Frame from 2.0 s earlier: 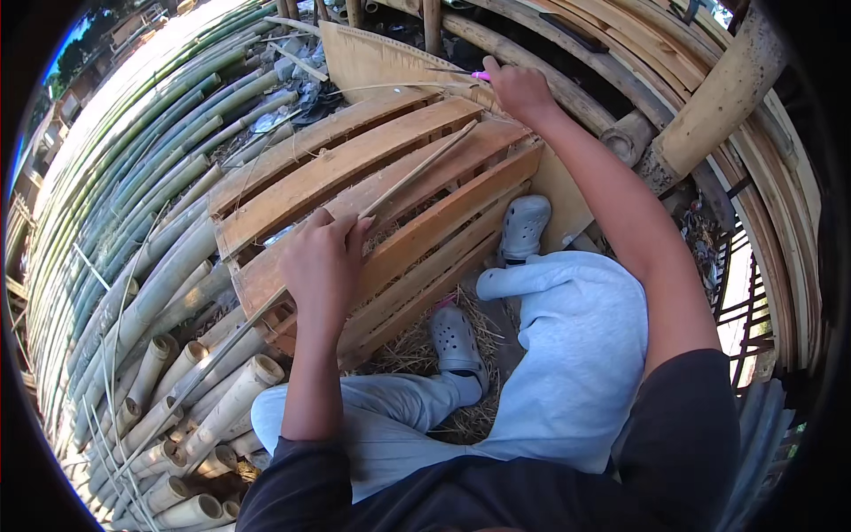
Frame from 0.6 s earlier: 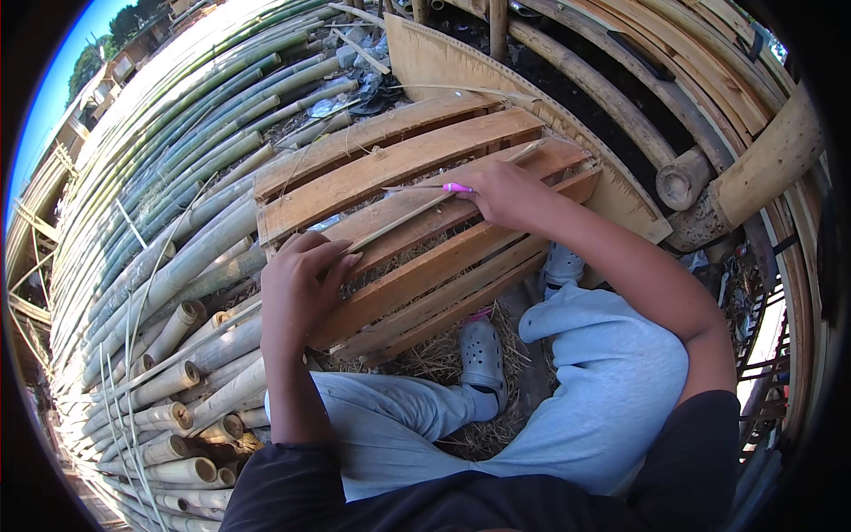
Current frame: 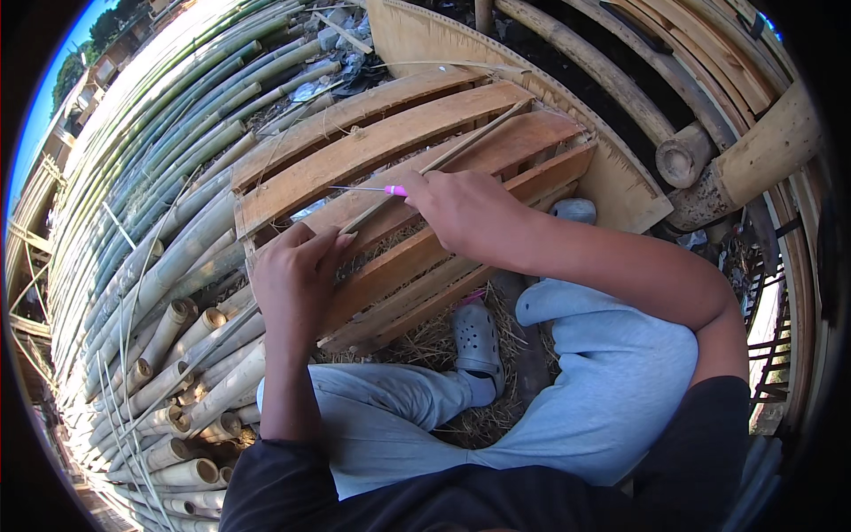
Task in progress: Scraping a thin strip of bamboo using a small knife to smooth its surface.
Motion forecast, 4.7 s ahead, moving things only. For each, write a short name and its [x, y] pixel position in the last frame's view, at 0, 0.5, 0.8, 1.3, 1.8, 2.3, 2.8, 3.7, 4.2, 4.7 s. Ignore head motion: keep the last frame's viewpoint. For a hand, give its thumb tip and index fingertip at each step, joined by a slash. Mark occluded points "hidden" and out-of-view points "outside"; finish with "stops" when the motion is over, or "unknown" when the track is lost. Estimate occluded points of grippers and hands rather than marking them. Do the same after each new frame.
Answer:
small knife with pink handle: [388, 190] [409, 175] [384, 195] [403, 185] [414, 189] [484, 138] [477, 146] [443, 177] [467, 151] [481, 132]
long thin bamboo strip: [352, 226] [358, 223] [354, 225] [370, 215] [371, 212] [369, 218] [365, 218] [367, 222] [373, 221] [373, 218]
left hand: [345, 239]/[333, 239] [350, 235]/[335, 229] [349, 233]/[333, 237] [368, 224]/[350, 236] [369, 225]/[353, 228] [368, 227]/[350, 229] [364, 227]/[344, 230] [365, 233]/[343, 244] [372, 232]/[351, 243] [373, 228]/[355, 230]
right hand: [428, 202]/[421, 186] [442, 187]/[438, 173] [417, 207]/[412, 192] [434, 191]/[430, 176] [455, 193]/[455, 185] [511, 150]/[512, 145] [512, 159]/[508, 152] [482, 185]/[481, 179] [494, 161]/[491, 155] [506, 142]/[506, 134]

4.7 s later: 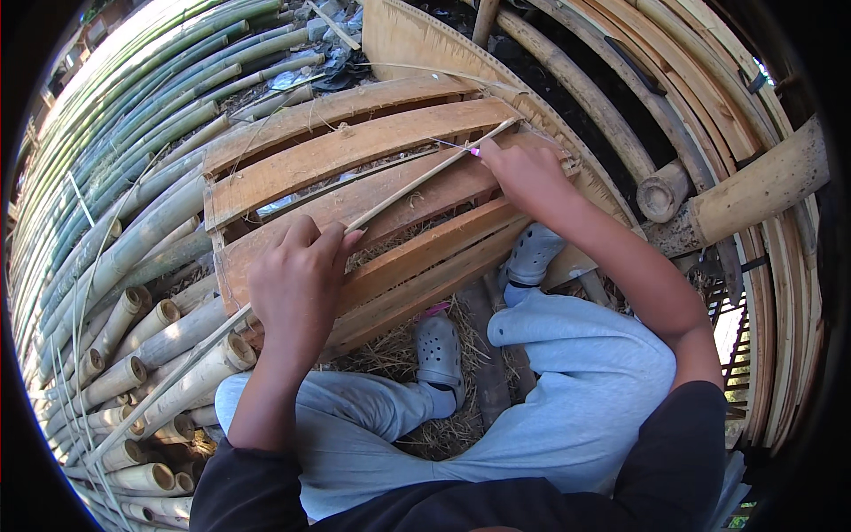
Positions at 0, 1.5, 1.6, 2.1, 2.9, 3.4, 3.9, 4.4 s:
small knife with pink handle: [471, 150] [462, 185] [500, 152] [495, 162] [527, 146] [534, 149] [540, 147] [544, 144]
right hand: [494, 163]/[495, 156] [503, 184]/[501, 178] [512, 173]/[513, 168] [527, 176]/[523, 169] [542, 161]/[541, 155] [557, 161]/[554, 153] [560, 162]/[559, 158] [564, 159]/[564, 152]

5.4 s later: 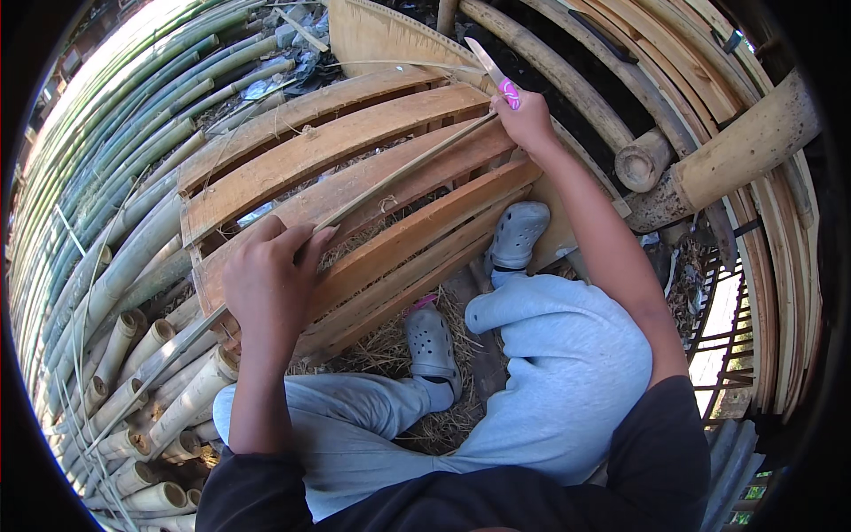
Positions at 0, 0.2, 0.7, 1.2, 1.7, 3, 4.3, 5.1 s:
small knife with pink handle: [504, 84] [508, 80] [501, 73] [536, 54] [496, 52] [480, 123] [494, 82] [459, 108]
long thin bamboo strip: [328, 222] [329, 221] [327, 221] [325, 224] [318, 229] [298, 230] stops
left hand: [324, 233]/[302, 234] [327, 233]/[305, 236] [328, 233]/[307, 231] [322, 236]/[304, 237] [316, 239]/[296, 244] [293, 238]/[280, 234] stops
right hand: [492, 98]/[500, 106] [494, 94]/[500, 104] [499, 86]/[506, 93] [512, 68]/[516, 80] [478, 69]/[485, 79] [486, 124]/[506, 128] [482, 93]/[494, 94] [480, 111]/[485, 108]

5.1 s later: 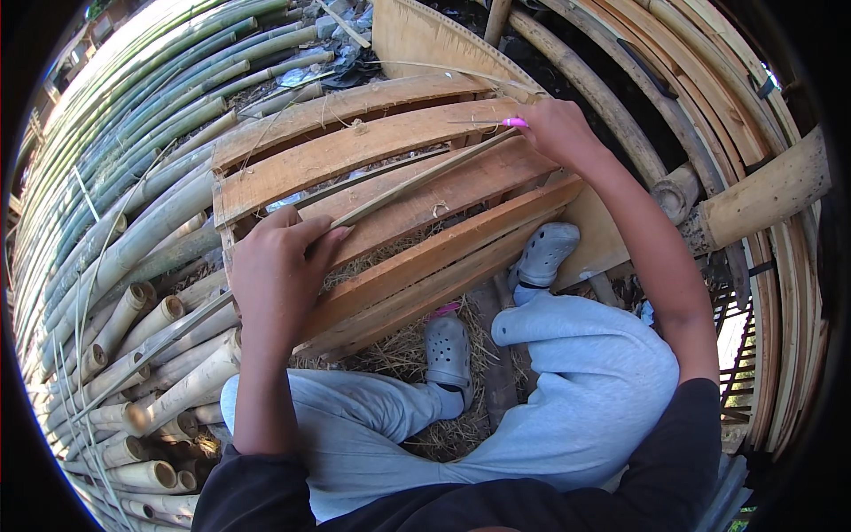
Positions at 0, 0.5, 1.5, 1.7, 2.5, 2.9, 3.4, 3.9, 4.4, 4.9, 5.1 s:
small knife with pink handle: [507, 122] [516, 111] [519, 112] [519, 111] [543, 102] [533, 135] [524, 129] [541, 97] [512, 113] [507, 114] [509, 104]
right hand: [526, 128]/[531, 126] [524, 128]/[528, 125] [527, 130]/[530, 128] [528, 131]/[532, 130] [545, 107]/[552, 115] [549, 148]/[549, 142] [540, 141]/[542, 140] [541, 115]/[550, 112] [529, 126]/[537, 124] [522, 124]/[534, 127] [511, 117]/[523, 121]

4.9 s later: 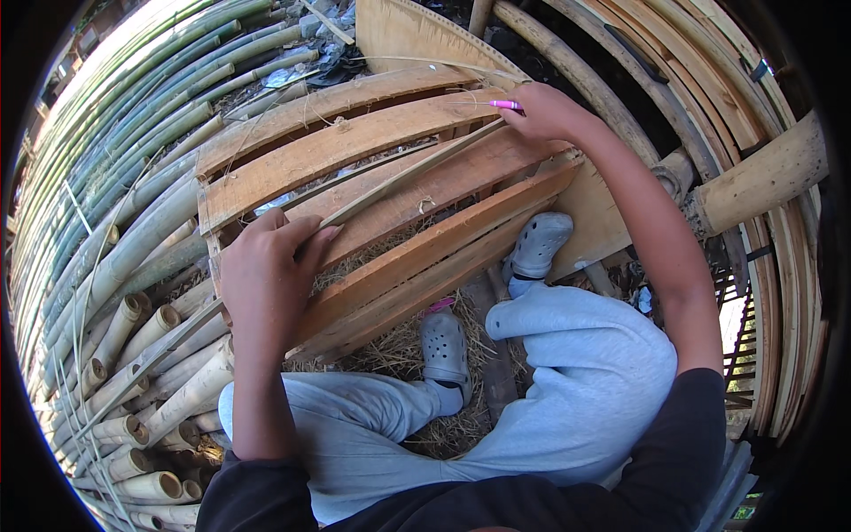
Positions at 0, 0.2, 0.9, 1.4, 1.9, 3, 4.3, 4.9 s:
small knife with pink handle: [495, 104] [497, 94] [509, 91] [516, 86] [545, 71] [513, 159] stops
right hand: [511, 114]/[523, 116] [499, 107]/[511, 110] [508, 100]/[515, 106] [515, 95]/[520, 104] [530, 69]/[542, 81] [521, 163]/[533, 158] [522, 117]/[534, 130] [523, 113]/[530, 115]

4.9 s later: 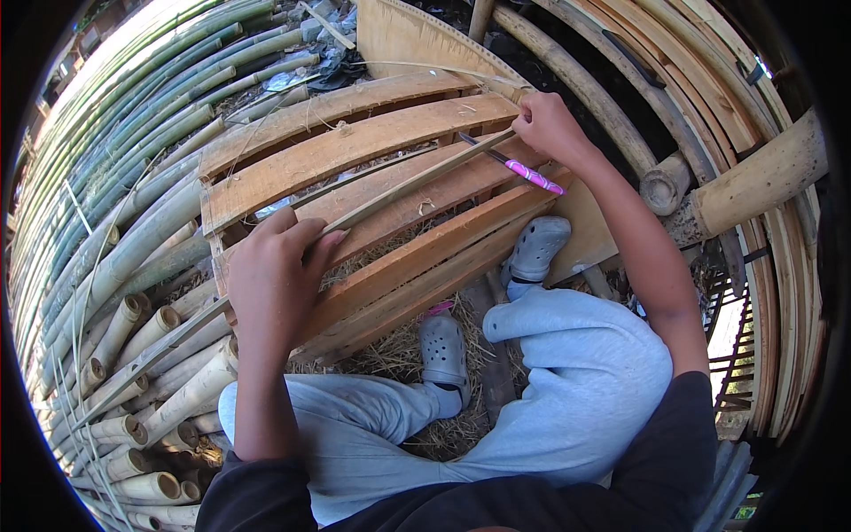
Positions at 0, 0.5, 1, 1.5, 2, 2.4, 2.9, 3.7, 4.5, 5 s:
small knife with pink handle: [512, 165] [512, 165] [512, 165] [512, 165] [512, 165] [512, 165] [507, 164] [528, 139] [508, 104] [499, 114]
right hand: [521, 118]/[528, 120] [523, 117]/[528, 117] [521, 118]/[528, 123] [519, 126]/[523, 123] [528, 113]/[534, 112] [561, 107]/[546, 99] [523, 168]/[541, 168] [539, 145]/[545, 144] [512, 116]/[524, 116] [515, 121]/[521, 117]

